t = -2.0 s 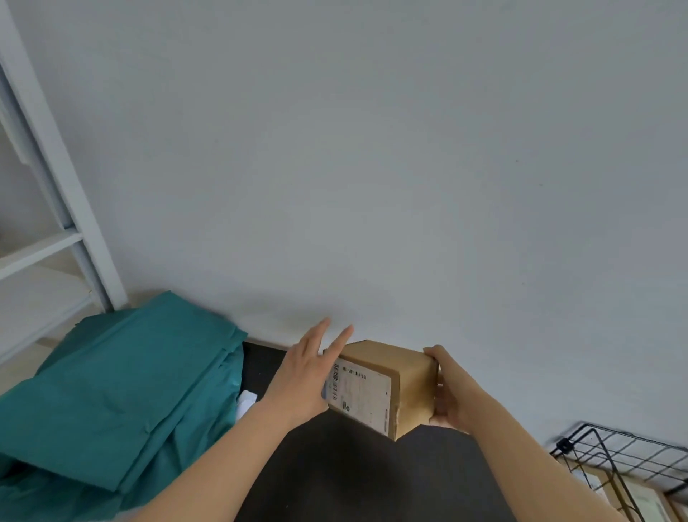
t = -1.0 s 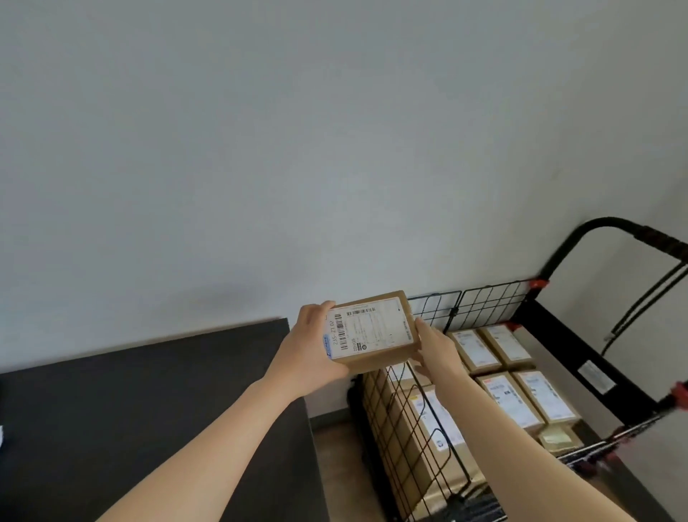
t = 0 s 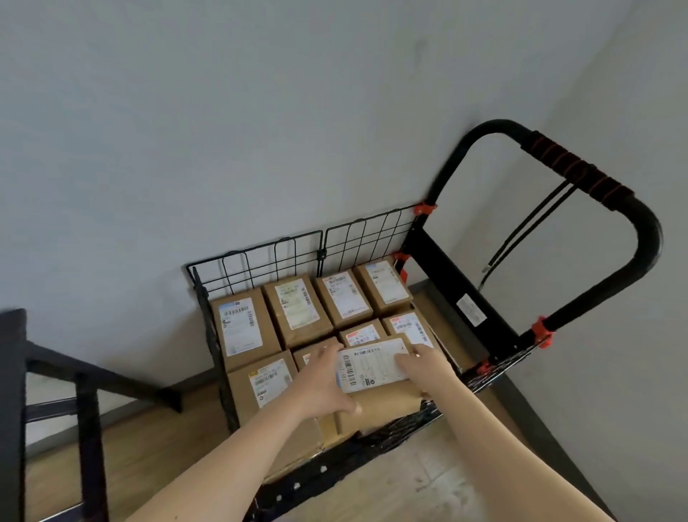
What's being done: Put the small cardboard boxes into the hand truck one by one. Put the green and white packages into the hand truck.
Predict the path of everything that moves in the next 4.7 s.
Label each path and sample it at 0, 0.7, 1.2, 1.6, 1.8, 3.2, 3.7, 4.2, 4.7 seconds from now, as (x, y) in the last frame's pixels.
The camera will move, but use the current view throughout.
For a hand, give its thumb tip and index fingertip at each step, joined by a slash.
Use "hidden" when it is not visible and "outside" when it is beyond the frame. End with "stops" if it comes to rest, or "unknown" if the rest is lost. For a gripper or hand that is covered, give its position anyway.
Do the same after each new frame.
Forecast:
small cardboard box: (376, 381) (382, 392) (373, 403) (361, 418) (360, 419) (357, 425) stops
left hand: (364, 407)/(345, 338) (372, 423)/(353, 372) (359, 441)/(343, 380) (339, 427)/(334, 389) (338, 419)/(334, 388) (165, 420)/(169, 391) unknown
right hand: (399, 352)/(409, 341) (384, 368)/(394, 372) (387, 398)/(392, 381) (382, 411)/(381, 403) (383, 409)/(382, 406) (236, 373)/(213, 369) outside unknown

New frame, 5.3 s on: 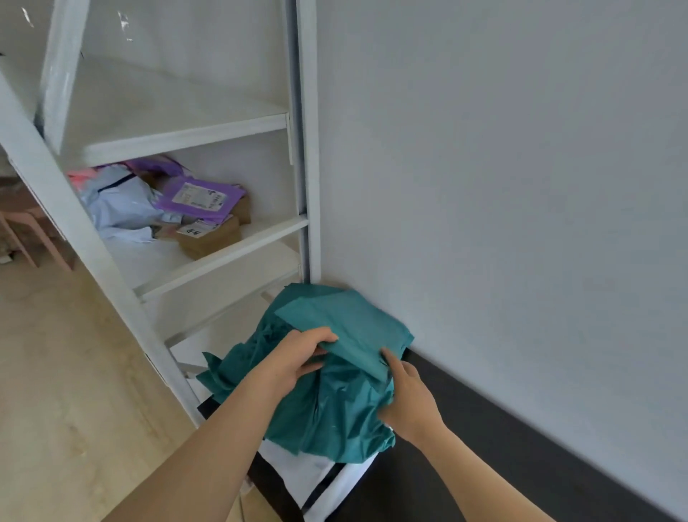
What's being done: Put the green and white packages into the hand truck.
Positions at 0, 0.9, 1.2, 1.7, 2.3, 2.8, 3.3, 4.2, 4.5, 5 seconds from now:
flat green mailer bag: (344, 342) (459, 349) (499, 396) (523, 390) (520, 414) (537, 507) outside hidden hidden outside
flat green mailer bag: (349, 321) (487, 226) hidden hidden hidden (659, 503) outside hidden hidden outside
left hand: (335, 336)/(336, 333) (418, 343)/(414, 327) (460, 332)/(483, 281) (479, 340)/(472, 347) (482, 362)/(488, 361) (511, 424)/(503, 421) (599, 472)/(596, 474) outside outside outside
right hand: (384, 407)/(381, 347) (501, 349)/(495, 357) (520, 370)/(517, 374) (619, 422)/(659, 411) (579, 462)/(568, 432) outside/(567, 511) outside unknown

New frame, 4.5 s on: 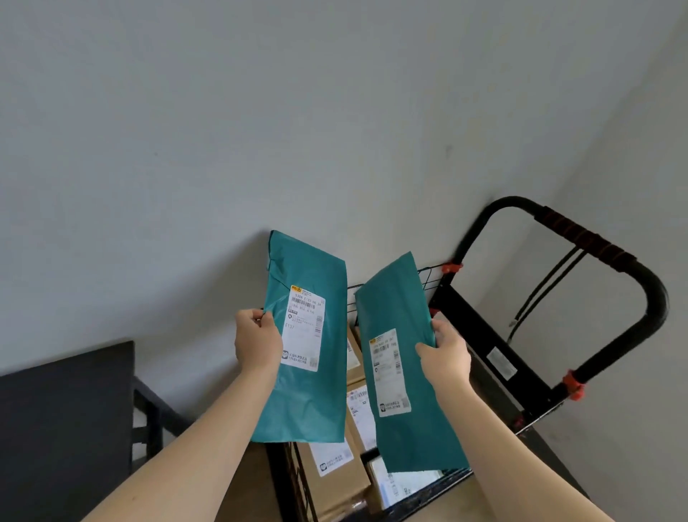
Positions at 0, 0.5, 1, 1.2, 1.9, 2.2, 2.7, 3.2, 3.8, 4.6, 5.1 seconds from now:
flat green mailer bag: (304, 339) (325, 372) (327, 386) (322, 396) (325, 389) (320, 398) (325, 393) (321, 402) (321, 402) hidden hidden
flat green mailer bag: (406, 366) (396, 370) (384, 376) (382, 380) (384, 375) (381, 379) (385, 375) (381, 381) (381, 381) hidden hidden
left hand: (261, 312)/(262, 313) (286, 351)/(286, 354) (309, 383)/(293, 360) (325, 408)/(306, 384) (325, 386)/(312, 366) (323, 407)/(299, 394) (331, 393)/(310, 377) (307, 368)/(300, 347) outside unknown
right hand: (426, 341)/(430, 315) (410, 347)/(411, 332) (396, 361)/(394, 335) (394, 373)/(382, 348) (380, 362)/(370, 345) (399, 378)/(395, 359) (396, 372)/(387, 355) (347, 359)/(335, 346) outside outside outside

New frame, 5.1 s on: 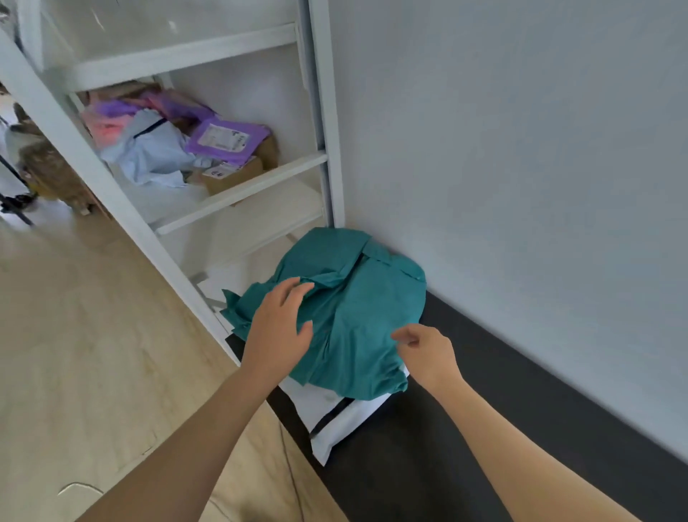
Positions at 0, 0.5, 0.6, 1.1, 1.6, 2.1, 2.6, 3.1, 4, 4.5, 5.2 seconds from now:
bulky wrinkled green mailer bag: (296, 280) (301, 279) (303, 277) (327, 265) (372, 274) (400, 308) (288, 307) (293, 325) (355, 336) (535, 456) hidden
narrow crumpled green mailer bag: (371, 321) (371, 321) (371, 321) (371, 321) (371, 321) (371, 321) (371, 321) (369, 318) (468, 377) outside hidden
left hand: (309, 319)/(309, 281) (313, 285)/(307, 275) (314, 275)/(310, 275) (325, 209)/(327, 204) (353, 248)/(377, 235) (388, 240)/(391, 253) (287, 243)/(289, 250) (291, 263)/(293, 275) (368, 260)/(366, 268) (564, 373)/(550, 363) unknown
right hand: (409, 343)/(392, 334) (409, 318)/(394, 309) (403, 313)/(390, 304) (390, 260)/(378, 280) (407, 260)/(399, 268) (437, 287)/(445, 266) (369, 302)/(374, 288) (347, 315)/(372, 309) (514, 390)/(522, 379) outside unknown

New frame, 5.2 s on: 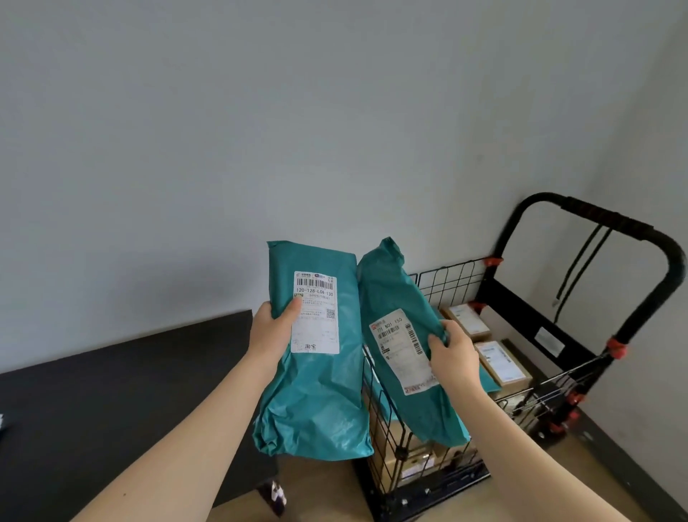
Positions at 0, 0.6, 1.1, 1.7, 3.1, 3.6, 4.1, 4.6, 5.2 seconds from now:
bulky wrinkled green mailer bag: (314, 353) (403, 322) (402, 354) (399, 363) (391, 345) stops
narrow crumpled green mailer bag: (409, 347) (470, 317) (449, 346) (448, 352) (456, 338) stops
left hand: (298, 295)/(293, 300) (391, 277)/(385, 284) (387, 319)/(380, 329) (402, 335)/(369, 345) (285, 352)/(278, 336) (69, 472)/(64, 445) outside outside outside
right hand: (434, 331)/(429, 322) (493, 299)/(491, 296) (468, 330)/(465, 331) (455, 334)/(457, 323) (318, 338)/(306, 329) (152, 410)/(142, 403) (5, 389)/outside outside outside

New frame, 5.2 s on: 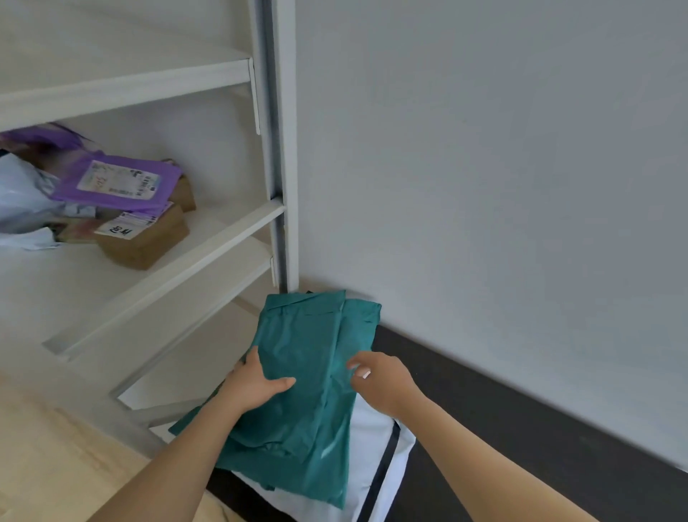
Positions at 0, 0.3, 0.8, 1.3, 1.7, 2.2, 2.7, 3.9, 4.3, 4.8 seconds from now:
green mailer bag with handwriting: (317, 452) (317, 452) (335, 426) (396, 439) (466, 456) (469, 478) (503, 493) outside outside outside
green mailer bag with yellow-marked label: (292, 371) (312, 371) (389, 409) (426, 437) (514, 469) outside outside hidden hidden outside
left hand: (301, 378)/(259, 345) (299, 372)/(285, 355) (319, 373)/(305, 350) (386, 407)/(408, 403) (488, 437)/(508, 439) (451, 439)/(433, 413) (460, 427)/(465, 425) outside outside outside
right hand: (359, 375)/(345, 364) (355, 385)/(356, 371) (348, 428)/(379, 400) (398, 440)/(413, 432) (535, 473)/(527, 457) outside/(554, 521) outside unknown

